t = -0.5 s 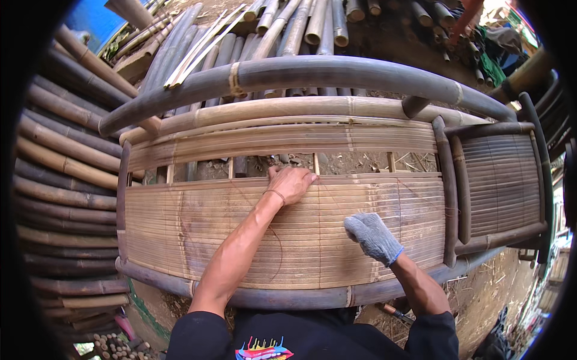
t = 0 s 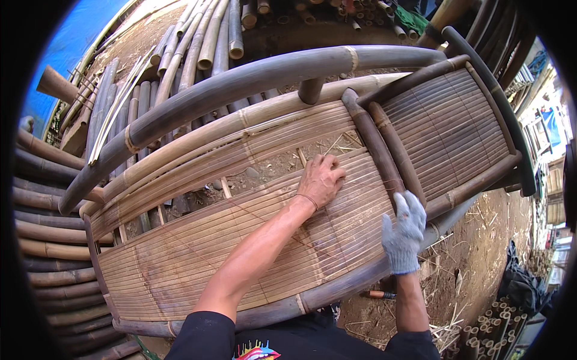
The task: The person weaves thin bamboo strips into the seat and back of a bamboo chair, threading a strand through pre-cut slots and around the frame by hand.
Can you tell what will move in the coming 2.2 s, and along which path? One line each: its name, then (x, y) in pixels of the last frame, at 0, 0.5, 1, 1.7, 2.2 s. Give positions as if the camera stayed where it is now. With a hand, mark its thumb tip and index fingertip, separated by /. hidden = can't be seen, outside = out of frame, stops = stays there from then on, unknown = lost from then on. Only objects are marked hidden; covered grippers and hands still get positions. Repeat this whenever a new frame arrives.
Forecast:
thin reddish-brown weaving strand: (347, 189) (358, 171) (297, 210) (292, 240) (296, 239)
left hand: (339, 182)/(341, 173) (323, 175)/(322, 171) (331, 137)/(331, 138) (301, 172)/(302, 174) (307, 162)/(305, 166)
right hand: (386, 217)/(400, 196) (412, 168)/(411, 165) (324, 163)/(324, 154) (317, 168)/(317, 168) (311, 172)/(309, 166)

